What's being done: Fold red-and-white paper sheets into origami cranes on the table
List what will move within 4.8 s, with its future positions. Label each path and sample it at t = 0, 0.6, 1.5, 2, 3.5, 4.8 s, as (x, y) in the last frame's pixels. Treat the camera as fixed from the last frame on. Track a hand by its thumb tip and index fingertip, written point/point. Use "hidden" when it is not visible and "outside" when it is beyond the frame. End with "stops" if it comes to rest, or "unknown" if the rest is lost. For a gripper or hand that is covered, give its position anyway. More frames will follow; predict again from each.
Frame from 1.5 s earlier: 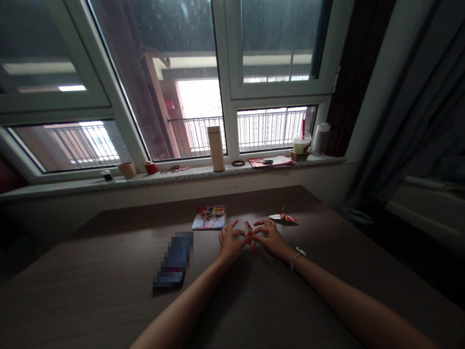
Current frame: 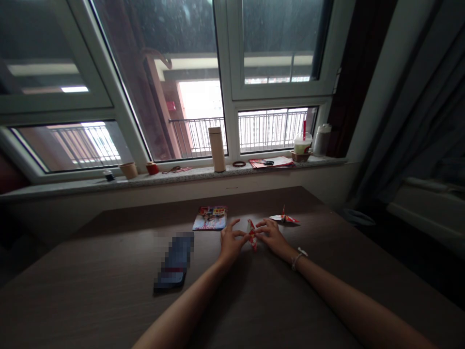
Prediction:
left hand: (248, 236)/(248, 237) (248, 237)/(247, 237) (249, 236)/(247, 236) (249, 236)/(248, 236) (248, 238)/(249, 236) (243, 233)/(242, 227)

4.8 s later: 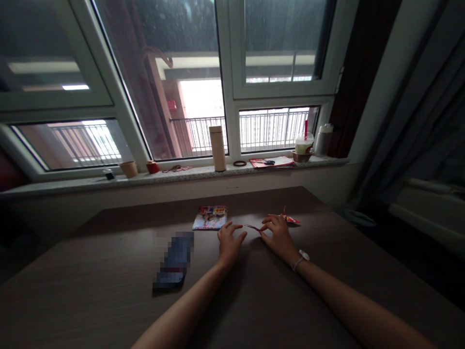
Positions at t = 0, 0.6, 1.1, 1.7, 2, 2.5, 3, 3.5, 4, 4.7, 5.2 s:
red-and-white origami crane: (256, 231) (252, 235) (253, 240) stops
left hand: (243, 233)/(241, 227) (246, 236)/(246, 233) (248, 240)/(247, 235) (249, 242)/(248, 235) (250, 242)/(248, 234) (249, 242)/(249, 238) stops
right hand: (261, 231)/(260, 232) (256, 238)/(256, 240) (256, 240)/(255, 235) (256, 241)/(253, 234) (256, 240)/(255, 234) (256, 240)/(255, 234) (258, 240)/(254, 241) (260, 243)/(254, 244) (258, 243)/(254, 238) stops

